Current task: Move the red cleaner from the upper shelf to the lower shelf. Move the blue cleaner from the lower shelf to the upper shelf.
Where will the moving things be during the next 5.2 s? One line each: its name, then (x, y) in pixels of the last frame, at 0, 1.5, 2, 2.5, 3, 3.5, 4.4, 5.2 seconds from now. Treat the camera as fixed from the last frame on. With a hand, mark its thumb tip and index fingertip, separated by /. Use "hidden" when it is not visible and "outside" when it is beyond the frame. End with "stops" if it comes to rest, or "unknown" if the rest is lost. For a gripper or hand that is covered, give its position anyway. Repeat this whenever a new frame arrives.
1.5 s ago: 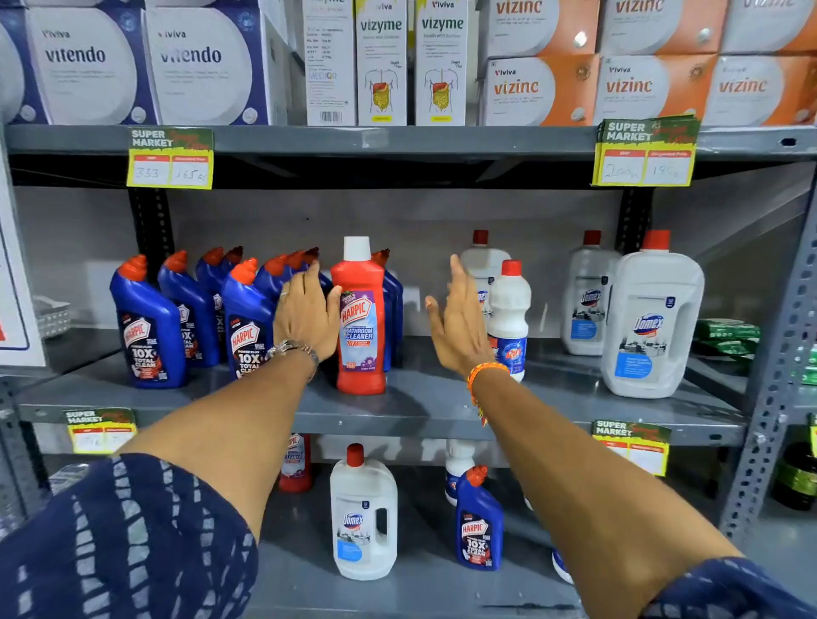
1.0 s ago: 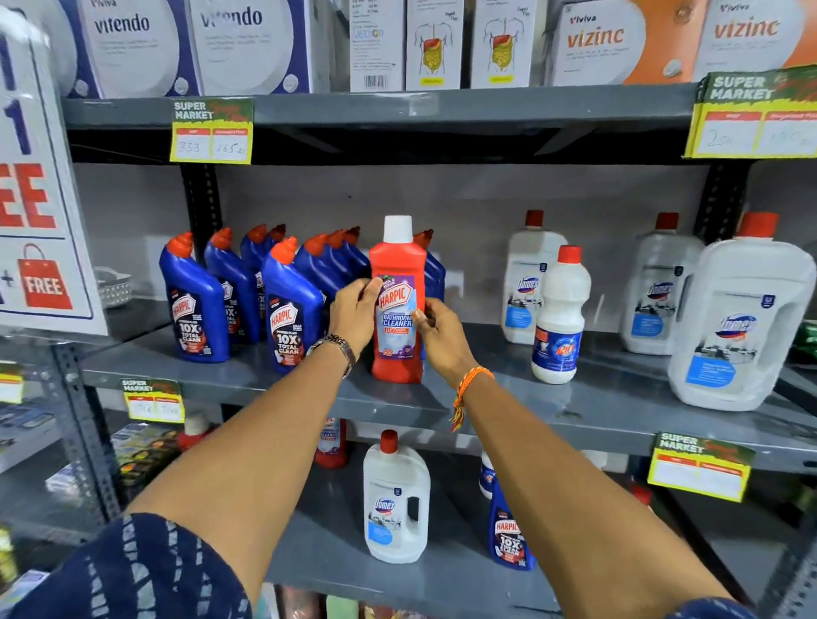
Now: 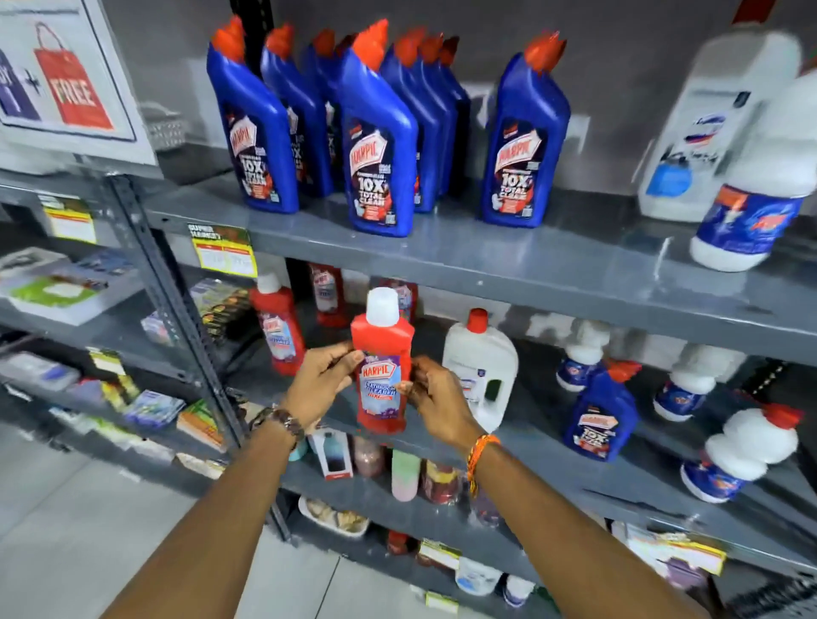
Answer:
red Harpic cleaner bottle: (382, 364) (367, 344) stops
blue Harpic cleaner bottle: (601, 412) (601, 412) (598, 409) (597, 422) (634, 300) (523, 164) (505, 176) (476, 179)
left hand: (362, 352)/(375, 355) (522, 448)/(523, 437) (587, 449)/(575, 416) (581, 468)/(573, 428) (587, 370)/(607, 308) (504, 227)/(504, 179) (491, 232)/(488, 195) (668, 219)/(636, 179)
right hand: (396, 382)/(399, 372) (624, 421)/(636, 405) (613, 427)/(621, 407) (616, 446)/(623, 415) (683, 314)/(693, 269) (550, 160)/(553, 137) (527, 167)/(533, 161) outside

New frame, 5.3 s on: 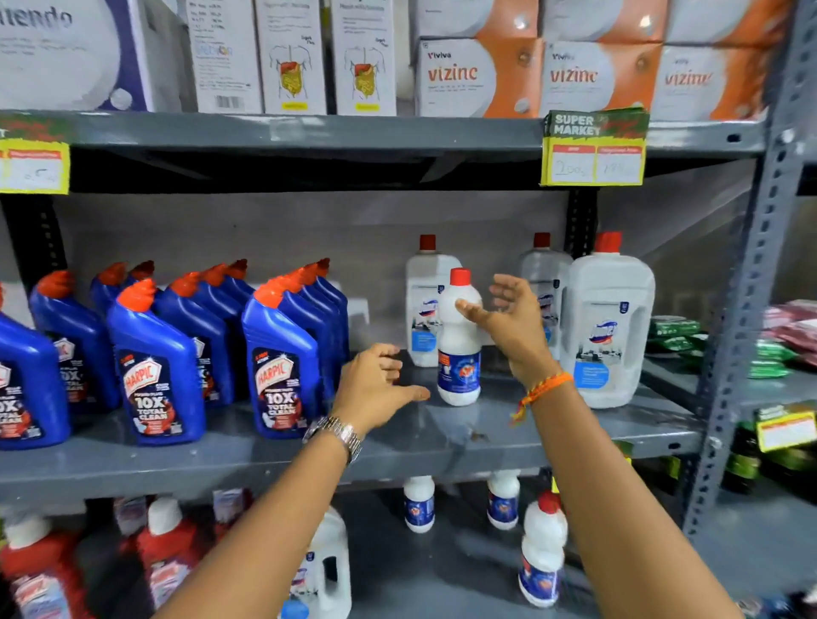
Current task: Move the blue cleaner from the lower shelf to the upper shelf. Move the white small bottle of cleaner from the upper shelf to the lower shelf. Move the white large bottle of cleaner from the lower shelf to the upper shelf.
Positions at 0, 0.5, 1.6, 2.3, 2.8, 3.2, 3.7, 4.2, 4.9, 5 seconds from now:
small white Rin bottle: (460, 340) (454, 339) (453, 553) (439, 553) (441, 518) stops
large white Domex bottle: (324, 568) (324, 568) (324, 568) (324, 568) (324, 568) (310, 554) (309, 581) (352, 564) (450, 339) (450, 339)
left hand: (431, 399)/(400, 357) (483, 400)/(455, 372) outside/(449, 576) outside/(432, 570) (326, 611)/(278, 584) outside/(291, 578) outside/(295, 603) outside/(326, 591) (464, 421)/(425, 366) (463, 412)/(424, 367)
right hand: (458, 306)/(490, 283) (448, 323)/(471, 299) (441, 559)/(456, 512) (425, 557)/(442, 513) (373, 523)/(396, 478) (320, 552)/(329, 509) (312, 590)/(322, 541) (362, 569)/(371, 497) (467, 298)/(461, 284) (463, 296)/(460, 286)

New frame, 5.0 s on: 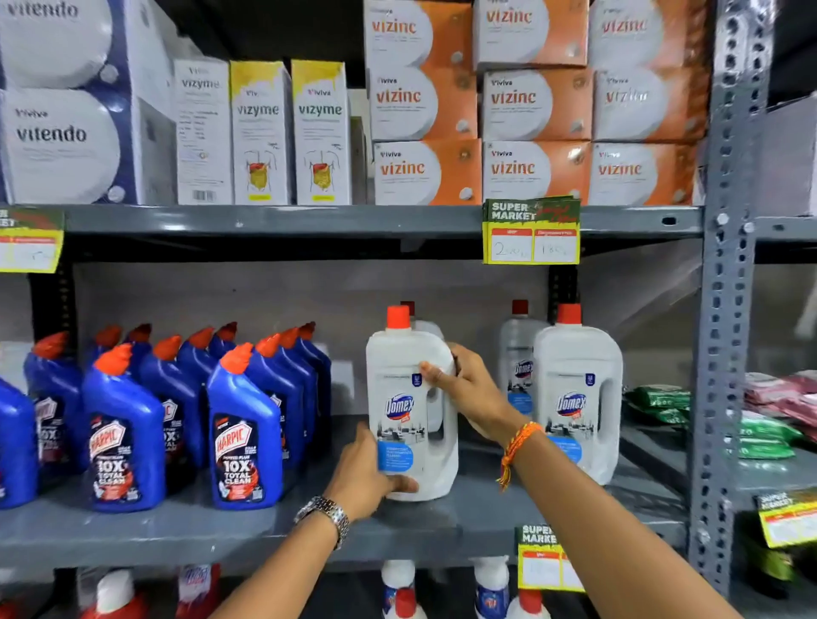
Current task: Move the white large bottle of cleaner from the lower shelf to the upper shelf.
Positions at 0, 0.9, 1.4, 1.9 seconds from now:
left hand: (422, 487)/(387, 436) (393, 485)/(394, 446) (225, 491)/(188, 437) (207, 520)/(220, 454)
right hand: (420, 366)/(421, 355) (442, 462)/(450, 446) (296, 478)/(316, 435) (267, 471)/(283, 449)

